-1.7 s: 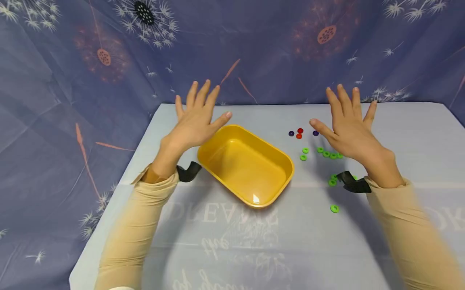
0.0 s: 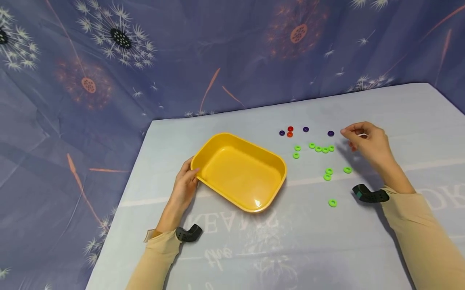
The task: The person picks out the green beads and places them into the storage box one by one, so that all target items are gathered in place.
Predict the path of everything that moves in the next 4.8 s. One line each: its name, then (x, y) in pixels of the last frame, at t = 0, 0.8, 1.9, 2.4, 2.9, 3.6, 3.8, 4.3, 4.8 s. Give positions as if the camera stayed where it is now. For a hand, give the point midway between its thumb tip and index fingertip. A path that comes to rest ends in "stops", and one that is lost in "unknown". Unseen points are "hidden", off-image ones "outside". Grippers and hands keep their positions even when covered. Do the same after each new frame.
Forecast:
green ring bead: (331, 148) (331, 148) (330, 148) (332, 148) (331, 147) (249, 123) (218, 139) (209, 171) (211, 175)
right hand: (347, 130) (338, 147) (333, 149) (334, 148) (335, 146) (253, 123) (218, 140) (208, 170) (209, 173)

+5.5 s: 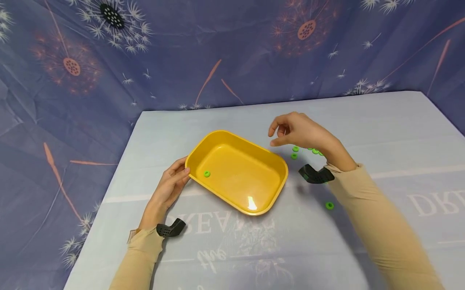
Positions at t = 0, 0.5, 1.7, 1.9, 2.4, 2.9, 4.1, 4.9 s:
green ring bead: (323, 152) (323, 152) (323, 152) (323, 151) (295, 127) (219, 147) (209, 169) (210, 171)
right hand: (273, 141) (316, 145) (325, 153) (324, 151) (295, 129) (220, 149) (208, 173) (228, 141)

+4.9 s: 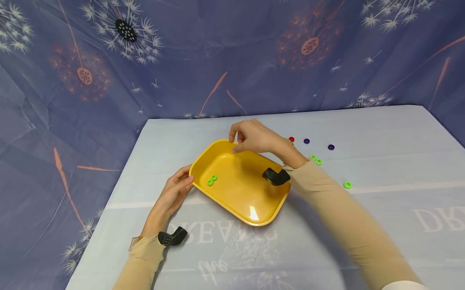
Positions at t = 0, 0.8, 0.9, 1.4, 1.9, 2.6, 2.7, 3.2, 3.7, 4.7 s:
green ring bead: (319, 162) (319, 162) (319, 162) (319, 162) (320, 161) (321, 159) (321, 158) (318, 153) (268, 128) (216, 170)
right hand: (233, 149) (317, 158) (322, 156) (323, 162) (322, 163) (322, 161) (322, 160) (319, 155) (268, 132) (215, 172)

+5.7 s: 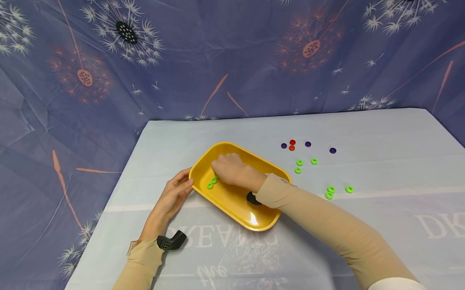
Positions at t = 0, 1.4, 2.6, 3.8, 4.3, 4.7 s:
right hand: (219, 173) (234, 152) (313, 164) (318, 162) stops

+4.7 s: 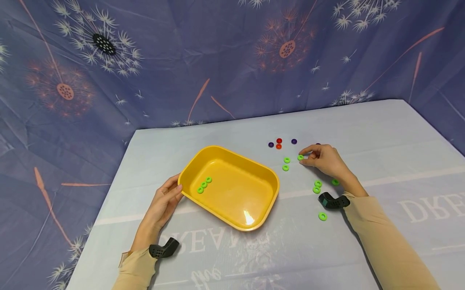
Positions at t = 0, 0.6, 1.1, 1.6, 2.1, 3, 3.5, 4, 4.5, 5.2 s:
green ring bead: (301, 157) (300, 157) (300, 157) (280, 140) (214, 148) (210, 174) stops
right hand: (303, 159) (303, 159) (302, 158) (280, 142) (213, 150) (209, 175) (209, 175) (208, 165) (256, 156) (309, 171)

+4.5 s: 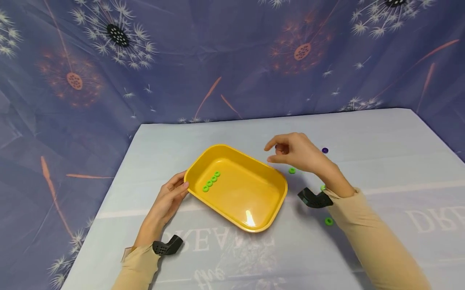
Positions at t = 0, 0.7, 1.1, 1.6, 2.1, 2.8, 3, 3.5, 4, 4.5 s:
right hand: (267, 157) (318, 175) (339, 174) (347, 184) (350, 189) (349, 189) (349, 189) (348, 189) (346, 188) (344, 186)

